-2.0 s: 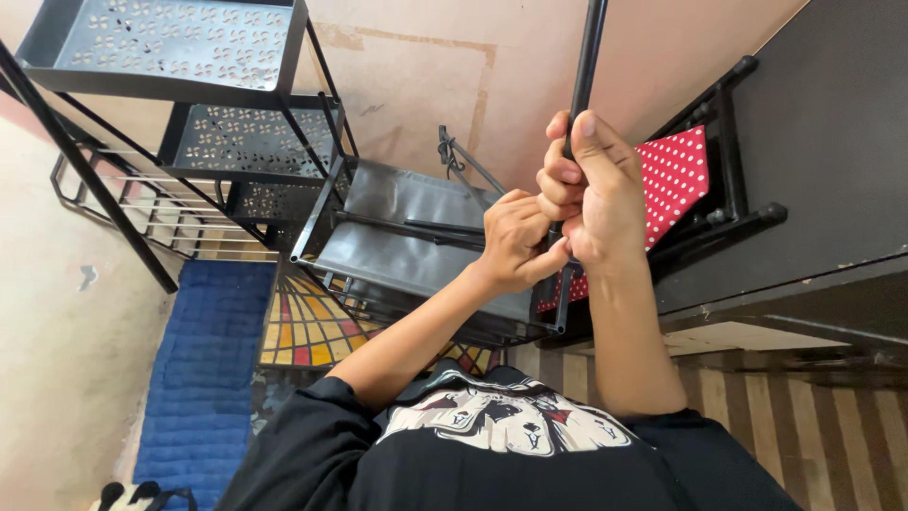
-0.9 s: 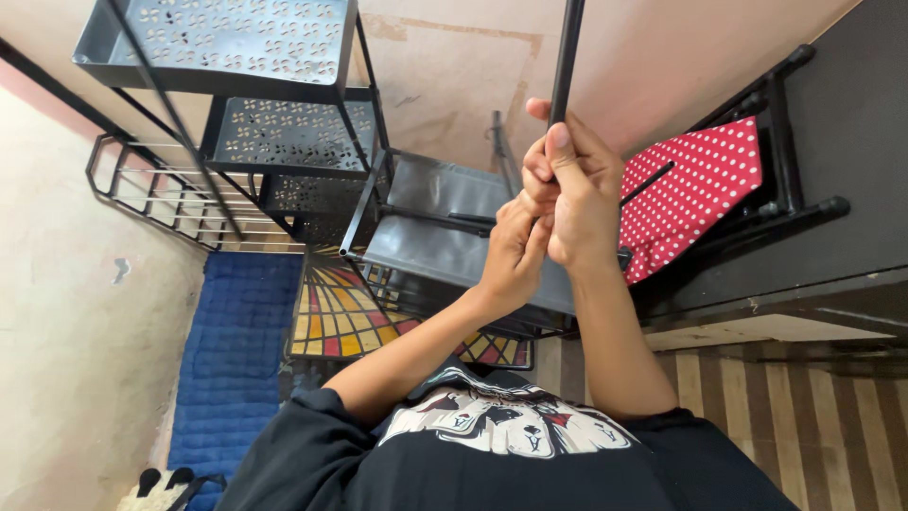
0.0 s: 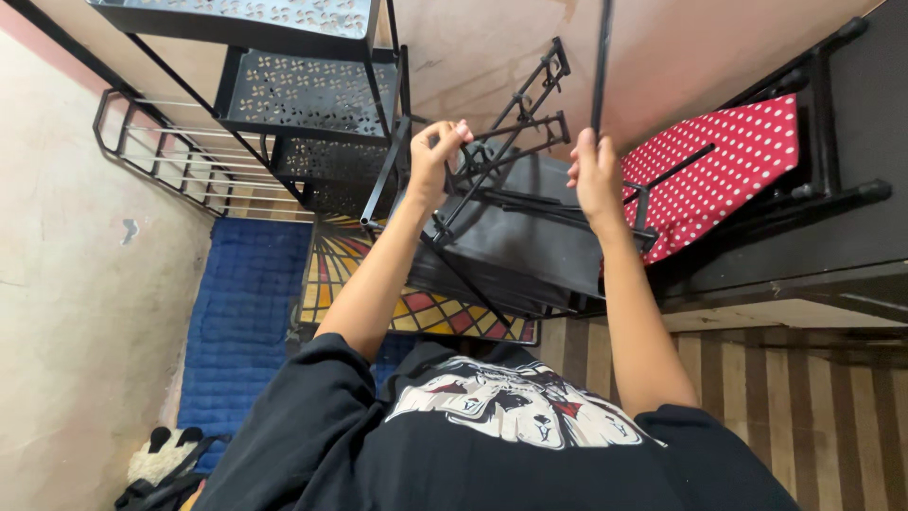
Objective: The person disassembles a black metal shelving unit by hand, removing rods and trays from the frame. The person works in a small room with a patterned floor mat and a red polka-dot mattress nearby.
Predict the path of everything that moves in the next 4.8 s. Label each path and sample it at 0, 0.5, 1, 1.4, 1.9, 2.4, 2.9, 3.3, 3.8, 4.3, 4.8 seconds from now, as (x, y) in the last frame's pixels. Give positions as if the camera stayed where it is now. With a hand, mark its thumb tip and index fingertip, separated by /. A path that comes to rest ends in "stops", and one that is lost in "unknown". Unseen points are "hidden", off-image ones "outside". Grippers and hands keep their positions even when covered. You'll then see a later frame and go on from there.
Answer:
black ladder-shaped side frame: (508, 142) (490, 155) (489, 161) (493, 151) (525, 187) (588, 168) (623, 190) (598, 201) (556, 190) (568, 205) (568, 205)
black ladder-shaped side frame: (494, 149) (494, 149) (494, 149) (494, 149) (494, 149) (515, 135) (481, 102) (426, 99) (469, 104) (544, 88) (549, 93)
black metal rod: (602, 64) (513, 106) hidden hidden hidden hidden hidden hidden hidden hidden hidden
left hand: (462, 128)/(449, 155) (391, 142)/(382, 159) (376, 136)/(370, 156) (379, 134)/(373, 153) (379, 123)/(397, 130) (465, 228)/(473, 199) (414, 196)/(438, 162) (369, 196)/(388, 152) (426, 181)/(444, 150) (484, 164)/(504, 141) (471, 173)/(494, 146)
right hand: (585, 132)/(577, 149) (532, 181)/(551, 162) (530, 173)/(529, 161) (534, 174)/(529, 173) (564, 216)/(553, 198) (623, 202)/(618, 178) (650, 218)/(645, 205) (603, 214)/(588, 196) (561, 212)/(571, 192) (514, 251)/(518, 231) (537, 256)/(525, 253)

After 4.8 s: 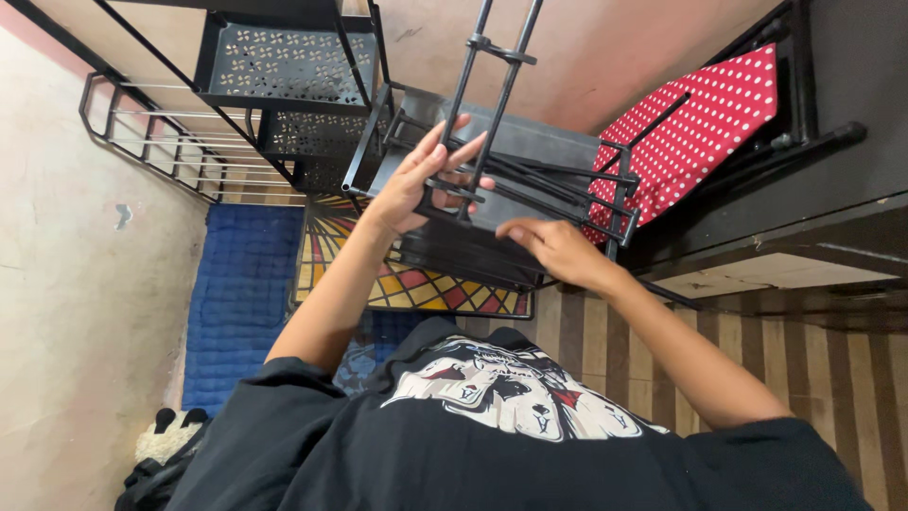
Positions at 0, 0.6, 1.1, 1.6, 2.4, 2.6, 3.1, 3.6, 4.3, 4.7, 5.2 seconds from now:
black rack with grey fabric shelves: (494, 177) (494, 177) (494, 177) (494, 177) (494, 177) (494, 177) (481, 178) (497, 200) (485, 204) (490, 199) (503, 206)
black ladder-shaped side frame: (502, 50) (482, 77) (530, 172) (514, 186) hidden hidden hidden hidden hidden hidden hidden
bundle of black rods and frames: hidden hidden hidden hidden (469, 195) (478, 193) (520, 207) stops
black metal rod: hidden hidden hidden hidden hidden hidden (402, 64) (420, 102) (407, 110) (416, 106) (412, 116)
left hand: (439, 147)/(464, 119) (416, 185)/(430, 153) (402, 169)/(431, 162) (409, 183)/(427, 151) (463, 181)/(471, 193) (464, 188)/(464, 208) (386, 149)/(375, 130) (417, 230)/(411, 196) (412, 207)/(402, 184) (412, 208)/(401, 184) (416, 156)/(426, 152)
right hand: (513, 234)/(502, 231) (477, 153)/(482, 137) (666, 172)/(655, 178) (607, 219)/(645, 192) (522, 240)/(504, 176) (514, 229)/(515, 167) (429, 81)/(439, 54) (412, 100)/(417, 90) (400, 71)/(417, 109) (393, 86)/(400, 103) (409, 92)/(411, 117)

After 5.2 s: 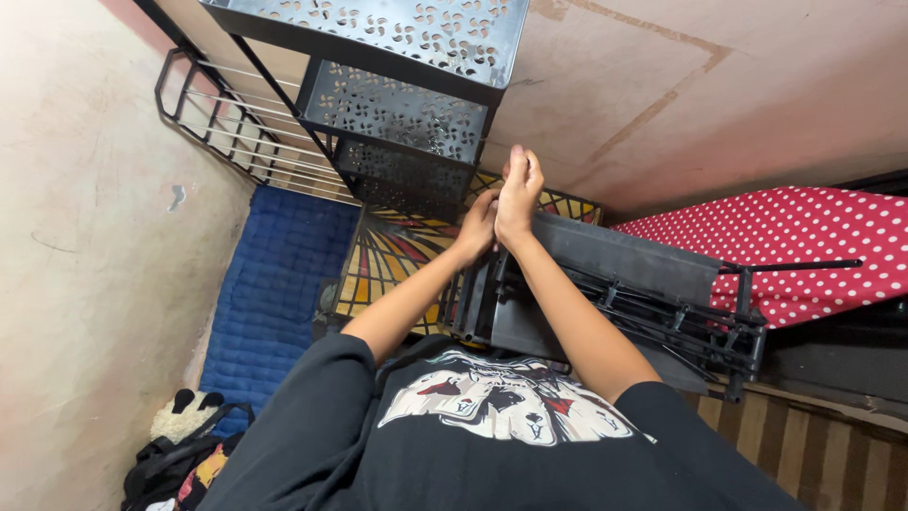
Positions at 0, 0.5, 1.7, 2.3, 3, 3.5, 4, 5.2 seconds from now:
black rack with grey fabric shelves: (610, 298) (603, 301) (597, 308) (575, 303) (575, 278) (550, 260) (551, 260) (562, 259)
black metal rod: (514, 173) (512, 172) (600, 265) hidden hidden hidden hidden hidden
black metal rod: (804, 265) (804, 265) (804, 265) (804, 265) (804, 265) (804, 265) hidden outside
left hand: (496, 203)/(506, 200) (498, 203)/(504, 200) (496, 202)/(498, 202) (475, 197)/(477, 195) (441, 205)/(448, 210) (425, 183)/(419, 186) (627, 255)/(625, 223) (699, 250)/(696, 243)
right hand: (518, 150)/(513, 174) (498, 158)/(521, 179) (583, 262)/(574, 241) (716, 322)/(719, 325) (715, 298)/(723, 294) (680, 292)/(690, 292) (728, 253)/(762, 243) (862, 196)/(814, 235)

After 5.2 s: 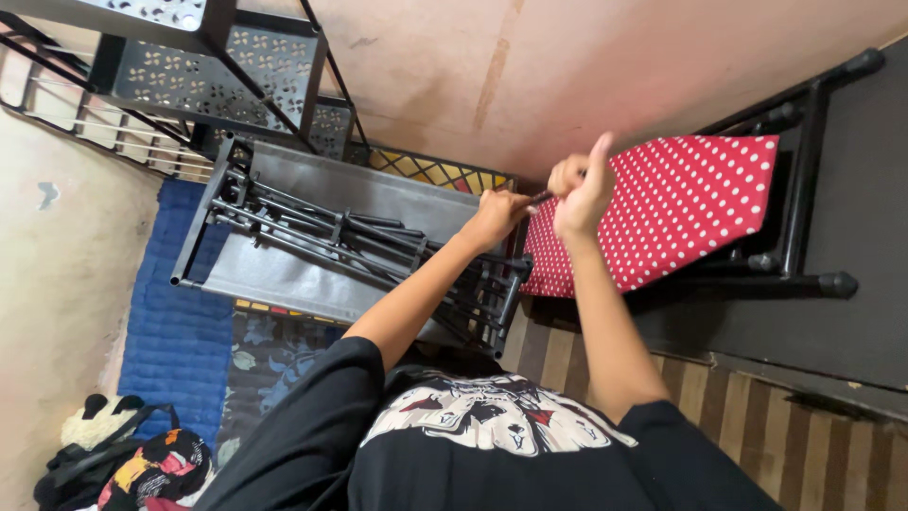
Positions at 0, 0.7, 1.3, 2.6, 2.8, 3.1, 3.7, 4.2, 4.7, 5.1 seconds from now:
black rack with grey fabric shelves: (348, 244) (277, 298) (277, 298) (277, 298) (277, 298) (277, 298) (277, 298) (463, 215) (476, 225) (469, 239)
bundle of black rods and frames: (362, 241) (362, 241) (378, 236) (332, 274) (325, 328) (292, 355) (292, 300) (304, 284) (292, 278) (312, 283)
black metal rod: (556, 189) (341, 219) hidden hidden hidden hidden hidden hidden hidden hidden
left hand: (532, 211)/(531, 204) (323, 190)/(307, 156) (358, 226)/(373, 230) (351, 276)/(367, 269) (339, 321)/(351, 302) (308, 338)/(322, 328) (291, 271)/(307, 269) (297, 255)/(316, 254) (294, 256)/(312, 255) (318, 257)/(336, 260)
right hand: (620, 144)/(589, 191) (413, 219)/(410, 205) (378, 267)/(388, 217) (361, 323)/(364, 247) (348, 367)/(347, 279) (301, 403)/(308, 297) (284, 314)/(315, 234) (487, 251)/(481, 243) (538, 235)/(547, 216) (527, 259)/(538, 237)

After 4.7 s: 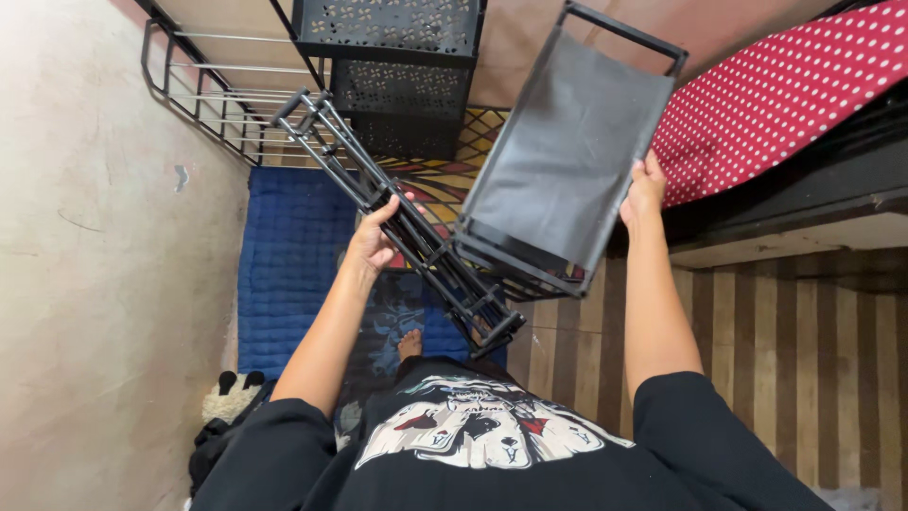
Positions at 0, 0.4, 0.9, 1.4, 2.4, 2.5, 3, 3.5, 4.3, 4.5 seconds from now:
black rack with grey fabric shelves: (570, 149) (556, 170) (571, 116) (420, 175) stops
bundle of black rods and frames: (397, 220) (420, 223) (420, 233) (403, 231) (351, 233) (348, 230) (352, 233) (346, 235) (356, 213) (356, 213)
left hand: (396, 197)/(410, 197) (420, 196)/(436, 199) (423, 208)/(432, 207) (408, 209)/(420, 210) (351, 220)/(346, 221) (349, 218)/(343, 220) (356, 232)/(338, 233) (359, 233)/(334, 241) (366, 200)/(383, 200) (424, 195)/(437, 192)
right hand: (635, 154)/(640, 133) (620, 183)/(630, 159) (644, 122)/(648, 99) (450, 195)/(463, 163) (361, 240)/(361, 222) (360, 237)/(359, 219) (357, 240)/(358, 219) (356, 246)/(353, 216) (351, 205)/(347, 177) (423, 192)/(420, 168)

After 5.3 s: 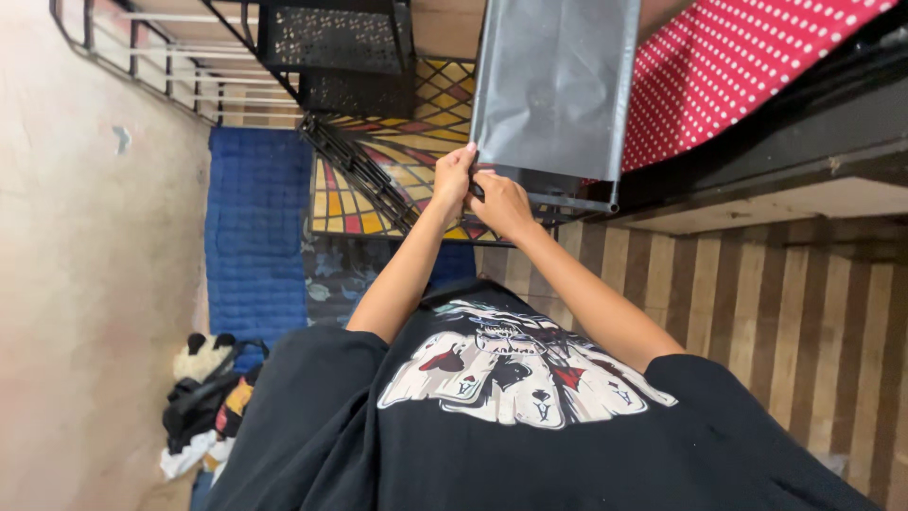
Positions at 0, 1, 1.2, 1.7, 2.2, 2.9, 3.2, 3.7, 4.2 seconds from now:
black rack with grey fabric shelves: (553, 85) (566, 85) (566, 87) (571, 82) (560, 81) (560, 83) (558, 88) (567, 93) (555, 115)
left hand: (472, 146)/(479, 161) (513, 164)/(521, 168) (514, 157)/(522, 166) (515, 148)/(528, 151) (595, 149)/(600, 141) (638, 141)/(640, 138) (632, 143)/(620, 128) (639, 139)/(624, 148) (469, 184)/(471, 181)
right hand: (466, 196)/(476, 188) (512, 177)/(520, 172) (514, 175)/(518, 171) (518, 176)/(541, 160) (648, 161)/(665, 152) (644, 153)/(632, 149) (645, 149)/(636, 145) (629, 186)/(643, 156) (624, 189)/(632, 158)

